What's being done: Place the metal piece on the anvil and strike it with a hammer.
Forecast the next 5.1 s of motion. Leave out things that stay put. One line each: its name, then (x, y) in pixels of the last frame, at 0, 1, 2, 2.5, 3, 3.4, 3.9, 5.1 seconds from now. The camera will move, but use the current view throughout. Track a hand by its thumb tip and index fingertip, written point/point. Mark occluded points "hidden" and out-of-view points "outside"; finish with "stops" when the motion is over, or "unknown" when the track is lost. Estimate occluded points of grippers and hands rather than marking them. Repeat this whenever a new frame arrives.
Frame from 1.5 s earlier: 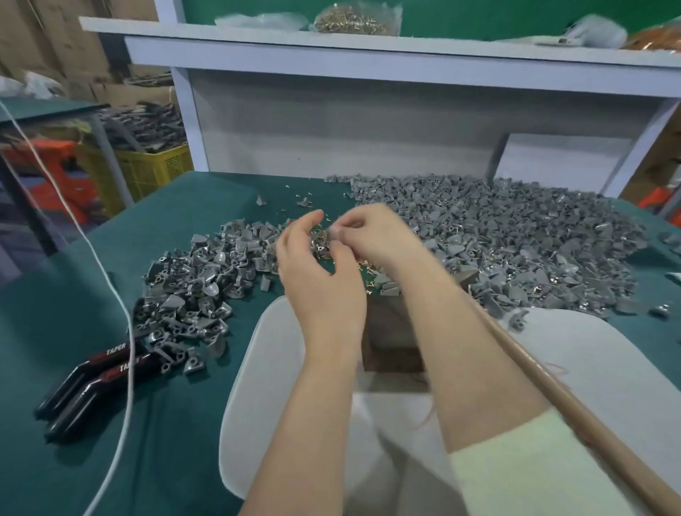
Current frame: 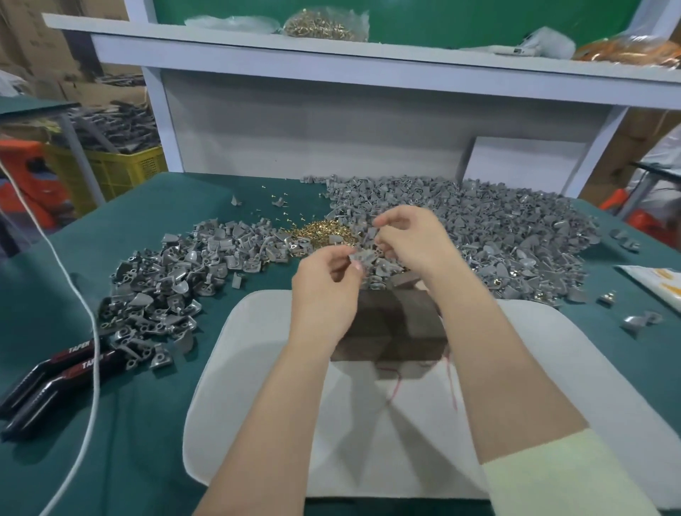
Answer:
small grey metal piece: (362, 259) (382, 296) (390, 300) (397, 297) (397, 300) (387, 299) stops
left hand: (356, 264)/(360, 251) (406, 285)/(381, 287) (384, 304)/(388, 300) (390, 287)/(397, 297) (393, 286)/(400, 287) (384, 306)/(384, 306) (377, 301)/(383, 301) (381, 299)/(383, 302)
right hand: (378, 235)/(370, 229) (418, 273)/(415, 275) (401, 290)/(393, 279) (400, 278)/(402, 267) (396, 283)/(394, 290) (396, 290)/(392, 294) (391, 289)/(389, 290) (388, 288)/(385, 294)

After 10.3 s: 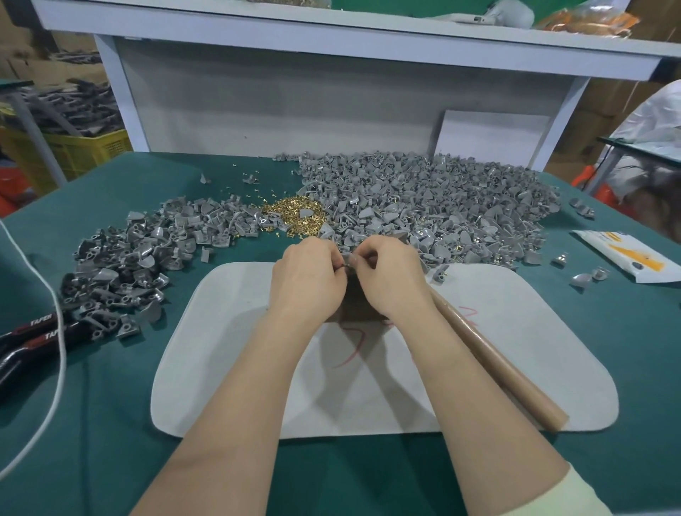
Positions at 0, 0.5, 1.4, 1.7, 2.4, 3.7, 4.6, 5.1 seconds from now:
wooden-handled hammer: (476, 343) (476, 343) (476, 343) (420, 300) (430, 246) (423, 238) (387, 222) (365, 232)
small grey metal piece: (349, 265) (351, 263) (347, 265) (353, 267) (334, 259) (336, 260) (356, 264) (354, 266)
left hand: (341, 265)/(345, 270) (343, 265)/(346, 270) (341, 266)/(341, 271) (343, 264)/(345, 270) (328, 259)/(325, 264) (324, 257)/(329, 266) (346, 266)/(347, 271) (349, 266)/(350, 269)
right hand: (354, 253)/(351, 260) (363, 251)/(350, 250) (358, 257)/(348, 260) (398, 240)/(395, 244) (399, 242)/(389, 204) (400, 231)/(389, 189) (371, 255)/(361, 252) (358, 257)/(350, 251)

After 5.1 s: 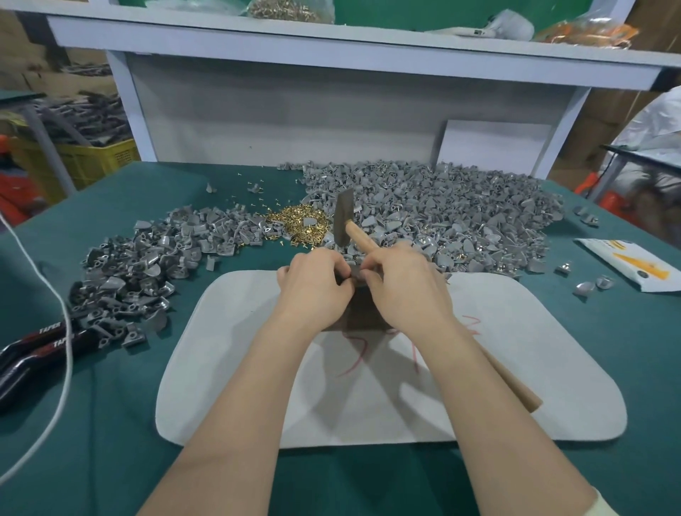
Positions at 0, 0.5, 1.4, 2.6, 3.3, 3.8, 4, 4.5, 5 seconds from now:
wooden-handled hammer: (367, 243) (368, 243) (420, 250) (424, 277) (431, 297) (438, 316) stops
small grey metal piece: (356, 275) (357, 275) (342, 269) (341, 267) (356, 251) hidden hidden hidden hidden
small grey metal piece: hidden hidden hidden hidden hidden hidden hidden (328, 227) (349, 249)
left hand: (352, 275)/(353, 278) (352, 273)/(354, 275) (331, 264)/(334, 272) (338, 264)/(339, 276) (346, 248)/(353, 246) (258, 199)/(254, 176) (240, 197)/(234, 172) (313, 219)/(324, 221) (343, 251)/(346, 246)
right hand: (361, 266)/(353, 260) (364, 266)/(357, 268) (404, 246)/(396, 208) (411, 265)/(412, 264) (361, 242)/(357, 251) unknown

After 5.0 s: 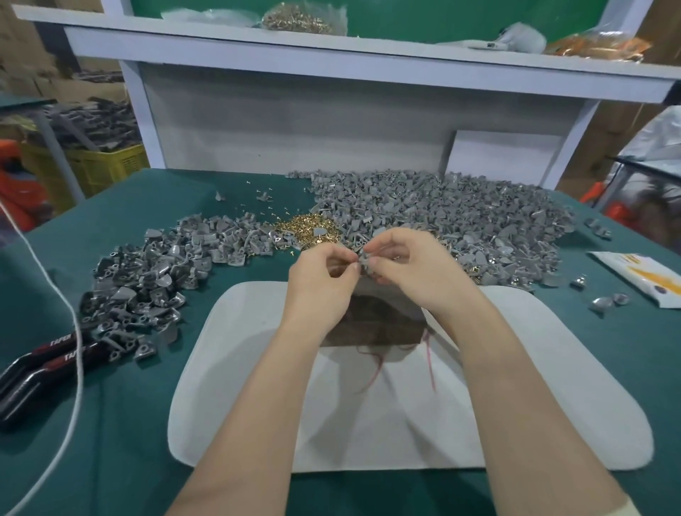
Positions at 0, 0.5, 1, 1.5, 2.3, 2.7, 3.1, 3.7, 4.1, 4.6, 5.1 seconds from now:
small grey metal piece: (364, 262) (301, 223) (268, 213) (288, 218) (380, 288) (379, 282) (380, 282) (374, 293) stops
left hand: (357, 263)/(361, 259) (295, 223)/(295, 225) (262, 221)/(263, 218) (283, 224)/(283, 220) (376, 288)/(374, 280) (372, 269)/(382, 271) (375, 265)/(383, 269) (368, 294)/(375, 292) stops
right hand: (368, 260)/(362, 253) (335, 244)/(330, 247) (322, 263)/(320, 247) (307, 259)/(308, 259) (393, 270)/(379, 266) (381, 271)/(377, 265) (379, 263)/(378, 265) (384, 289)/(376, 289) (377, 284)/(374, 285) (379, 281)/(378, 284) (378, 276)/(375, 280)

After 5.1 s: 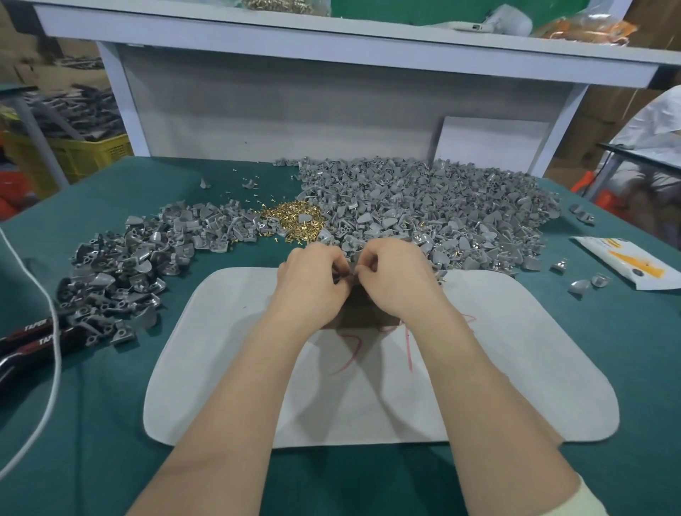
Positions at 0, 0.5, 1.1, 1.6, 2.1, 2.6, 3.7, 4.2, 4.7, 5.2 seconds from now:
wooden-handled hammer: (548, 428) (548, 428) (374, 254) (417, 249) (429, 279) (427, 273) (408, 270) (513, 388) stops
small grey metal piece: (353, 276) (357, 272) (353, 273) (336, 269) (333, 269) (332, 268) (336, 269) (348, 260) hidden hidden
left hand: (352, 275)/(351, 275) (351, 273)/(349, 278) (345, 271)/(344, 278) (331, 267)/(329, 272) (327, 268)/(324, 274) (327, 267)/(319, 285) (326, 265)/(324, 283) (338, 258)/(339, 264) (229, 230)/(225, 208) (209, 241)/(197, 223)
right hand: (358, 260)/(356, 264) (365, 263)/(356, 263) (386, 245)/(379, 244) (414, 257)/(415, 260) (386, 256)/(364, 219) (380, 256)/(358, 221) (398, 267)/(397, 253) (368, 245)/(366, 234) (328, 213)/(324, 187) (263, 237)/(245, 225)

